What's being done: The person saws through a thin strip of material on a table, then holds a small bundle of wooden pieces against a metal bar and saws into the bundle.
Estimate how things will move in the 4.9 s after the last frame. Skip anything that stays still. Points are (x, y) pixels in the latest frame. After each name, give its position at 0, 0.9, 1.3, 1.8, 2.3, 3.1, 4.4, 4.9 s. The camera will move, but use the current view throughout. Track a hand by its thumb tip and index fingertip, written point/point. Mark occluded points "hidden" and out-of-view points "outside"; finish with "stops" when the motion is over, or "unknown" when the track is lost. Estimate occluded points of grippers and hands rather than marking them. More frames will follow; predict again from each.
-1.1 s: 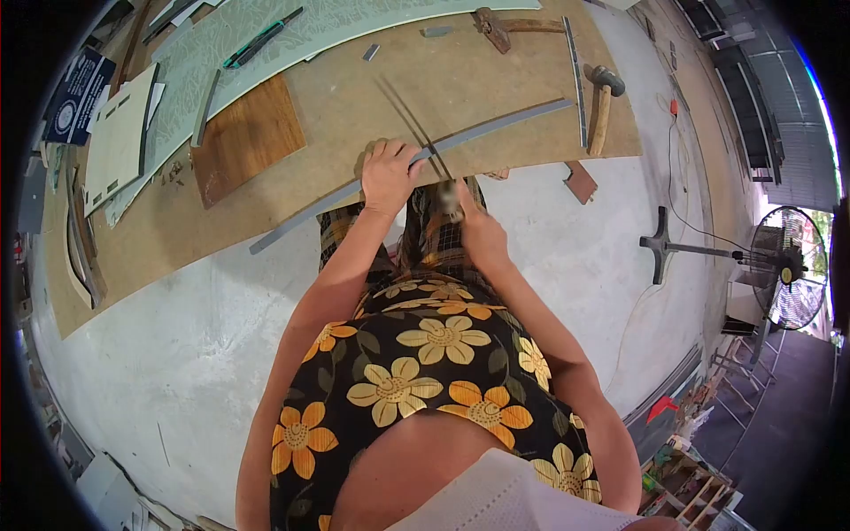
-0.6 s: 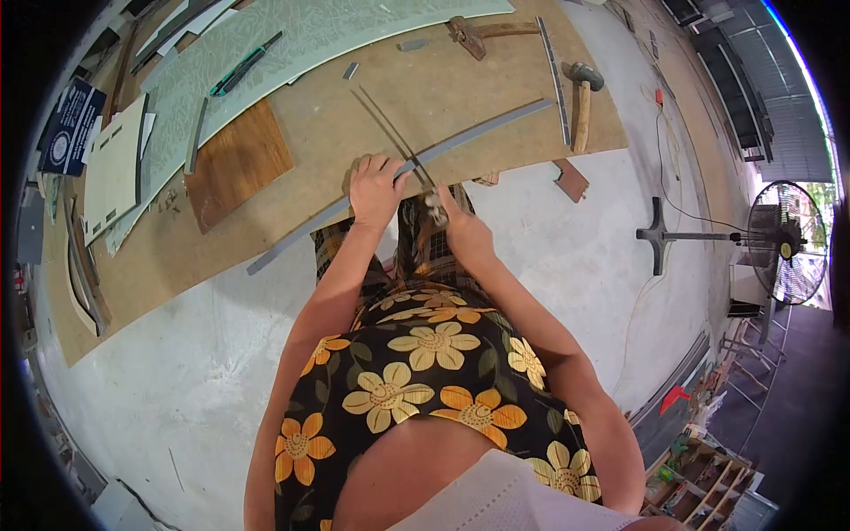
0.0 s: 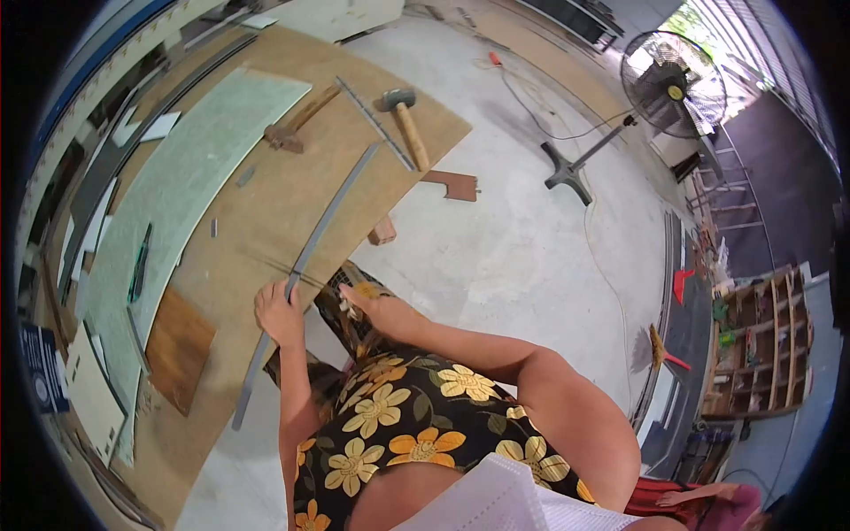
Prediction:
hacksaw blade with a beige wrapped handle: (316, 284) (312, 280) (290, 294) (284, 297) (286, 311) (289, 324) (278, 336) (275, 338)
left hand: (294, 288)/(284, 282) (284, 306)/(272, 292) (247, 274)/(259, 264) (258, 273)/(270, 274) (256, 286)/(266, 286) (249, 296)/(258, 295) (233, 323)/(237, 317) (232, 324)/(238, 319)
right hand: (372, 312)/(344, 282) (366, 316)/(364, 309) (352, 334)/(345, 329) (345, 346)/(346, 351) (343, 353)/(346, 372) (329, 334)/(313, 357) (326, 335)/(319, 354) (329, 346)/(319, 357)

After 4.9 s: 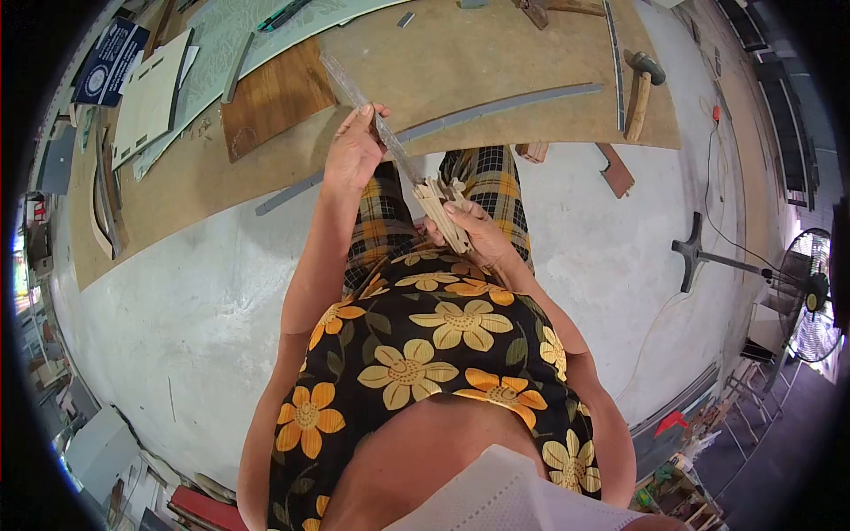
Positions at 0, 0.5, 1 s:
left hand: (365, 108)/(375, 108) (365, 108)/(375, 107) (382, 115)/(393, 116)

